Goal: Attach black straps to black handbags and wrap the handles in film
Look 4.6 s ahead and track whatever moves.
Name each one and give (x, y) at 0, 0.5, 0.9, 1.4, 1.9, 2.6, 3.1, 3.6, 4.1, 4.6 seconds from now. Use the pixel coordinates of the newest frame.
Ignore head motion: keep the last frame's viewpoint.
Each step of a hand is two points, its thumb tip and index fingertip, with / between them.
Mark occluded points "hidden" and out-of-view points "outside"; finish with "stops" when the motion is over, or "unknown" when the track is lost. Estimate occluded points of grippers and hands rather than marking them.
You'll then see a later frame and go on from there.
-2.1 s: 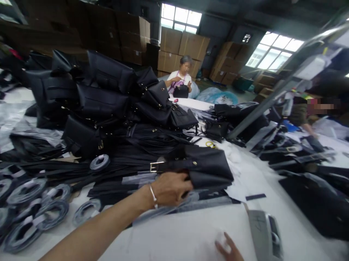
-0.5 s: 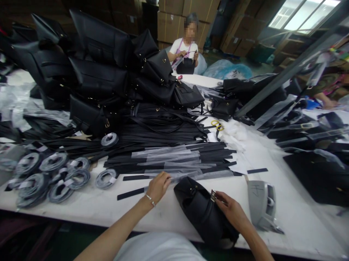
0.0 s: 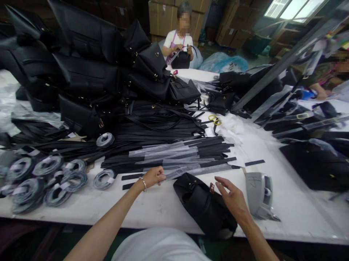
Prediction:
black strap with film sleeve: (179, 173) (193, 172) (219, 161) (228, 161) (254, 156) (289, 170) (296, 169) (260, 174) (262, 166) (256, 169)
left hand: (164, 178)/(162, 177) (192, 162)/(194, 169) (179, 160)/(182, 169) (179, 172)/(181, 167) (176, 175)/(177, 184) (180, 180)/(171, 184) (182, 182)/(177, 177) (187, 179)/(188, 177) (195, 210)/(200, 189) (191, 188)/(195, 185)
right hand: (217, 183)/(215, 178) (200, 170)/(197, 163) (225, 171)/(221, 171) (229, 177)/(226, 176) (235, 187)/(237, 192) (249, 189)/(255, 197) (249, 188)/(255, 198) (242, 190)/(248, 198) (239, 188)/(247, 195) (237, 192)/(236, 194)

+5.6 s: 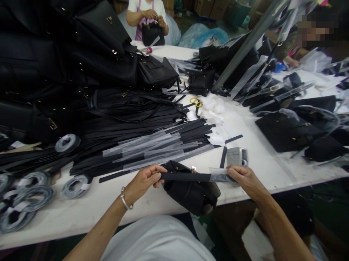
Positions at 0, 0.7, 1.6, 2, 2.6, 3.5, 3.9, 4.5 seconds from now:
black handbag with gold buckle: (191, 191) (191, 191) (188, 191) (180, 191) (177, 191) (176, 190) (173, 191) (176, 193)
black strap with film sleeve: (226, 175) (216, 195) (214, 185) (218, 196) (223, 200) (216, 198) (215, 200) (218, 193)
left hand: (163, 174)/(165, 172) (187, 167)/(184, 163) (180, 187)/(179, 174) (171, 180)/(174, 172) (171, 180)/(175, 175) (176, 177)/(178, 172) (177, 178)/(179, 174) (179, 180)/(178, 177)
right hand: (226, 170)/(233, 180) (193, 180)/(187, 167) (192, 163)/(191, 160) (175, 172)/(175, 170) (176, 179)/(176, 175) (177, 175)/(175, 177) stops

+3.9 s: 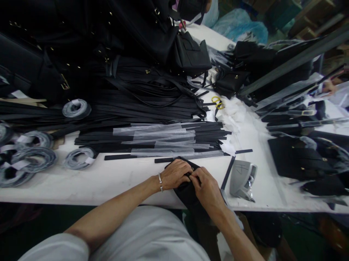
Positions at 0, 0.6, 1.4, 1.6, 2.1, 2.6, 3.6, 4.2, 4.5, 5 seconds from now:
black handbag with gold buckle: (190, 194) (192, 198) (193, 196) (194, 197) (196, 200) (197, 199) (194, 197) stops
black strap with film sleeve: (236, 217) (240, 212) (228, 212) (230, 212) (242, 224) (245, 221) (241, 215) stops
left hand: (193, 181)/(193, 175) (196, 183)/(191, 178) (197, 180)/(196, 174) (197, 180)/(195, 175) (194, 179)/(193, 175) (191, 176)/(190, 175) (187, 175)/(186, 175) (190, 172)/(185, 169) (188, 173)/(182, 178) (187, 171)/(180, 175)
right hand: (194, 176)/(193, 180) (194, 177)/(191, 179) (199, 177)/(199, 180) (199, 177)/(198, 179) (197, 178)/(198, 175) (197, 177)/(192, 173) (188, 179)/(186, 173) stops

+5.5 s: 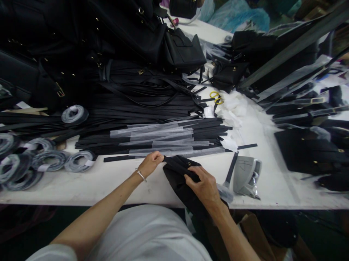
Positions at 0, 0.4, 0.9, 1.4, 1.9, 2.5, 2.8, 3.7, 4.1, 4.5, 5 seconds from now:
black handbag with gold buckle: (189, 190) (188, 190) (190, 193) (193, 192) (195, 193) (195, 194) stops
black strap with film sleeve: (226, 194) (221, 188) (222, 188) (224, 184) (225, 188) (225, 190) stops
left hand: (165, 157)/(161, 162) (158, 155)/(154, 159) (181, 172)/(183, 166) (182, 173)/(184, 172) (184, 172)/(185, 173) (182, 170)/(184, 170) (183, 171)/(184, 168) (184, 172)/(185, 168) (183, 177)/(183, 169) (184, 176)/(181, 168) (185, 170)/(186, 164)
right hand: (188, 175)/(187, 170) (190, 175)/(188, 171) (188, 175)/(187, 171) (193, 173)/(197, 177) (188, 175)/(190, 178) (189, 175)/(188, 177) (188, 174)/(190, 176) (189, 176)/(188, 176) (187, 174)/(187, 175) (189, 173)/(189, 176) (190, 171)/(190, 172)

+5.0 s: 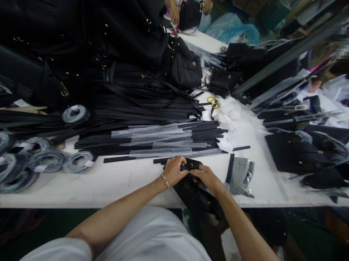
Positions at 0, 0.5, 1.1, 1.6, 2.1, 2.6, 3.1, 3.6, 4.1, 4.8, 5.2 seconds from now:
black handbag with gold buckle: (196, 194) (207, 170) (211, 171) (211, 171) (211, 171) (211, 171) (213, 172) (213, 175) (221, 182) (226, 184) (225, 185)
black strap with film sleeve: (226, 188) (224, 180) (236, 186) (241, 202) (238, 203) (289, 182) (302, 153) (294, 156) (288, 160) (313, 160) (291, 160)
left hand: (186, 170)/(186, 165) (212, 201)/(215, 201) (211, 215)/(216, 210) (246, 238)/(233, 218) (253, 253)/(241, 246) (300, 228)/(272, 212) (233, 199)/(224, 195) (234, 208)/(228, 202) (246, 216)/(244, 207) (269, 224)/(248, 206) (265, 223)/(246, 202)
right hand: (191, 171)/(190, 172) (225, 152)/(223, 155) (238, 193)/(233, 194) (253, 166)/(248, 165) (248, 154)/(243, 155) outside/(242, 252) (262, 200)/(250, 190) (263, 191)/(253, 185) (259, 190)/(252, 186) (264, 210)/(249, 199) (261, 188)/(250, 182)

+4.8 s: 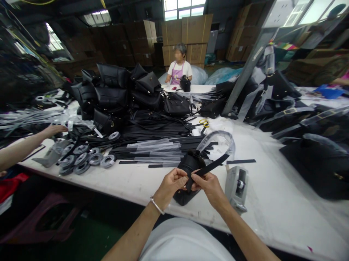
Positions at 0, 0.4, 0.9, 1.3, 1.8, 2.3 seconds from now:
black strap with film sleeve: (224, 135) (226, 143) (221, 136) (207, 129) (213, 140) (198, 143)
left hand: (187, 177)/(186, 175) (191, 183)/(186, 173) (192, 178)/(190, 176) (192, 181)/(196, 174) (195, 180)/(202, 177) (189, 171)/(196, 166)
right hand: (192, 175)/(192, 175) (204, 167)/(204, 168) (193, 171)/(192, 179) (197, 173)/(199, 184) (190, 186)/(183, 182) (195, 200)/(190, 213)

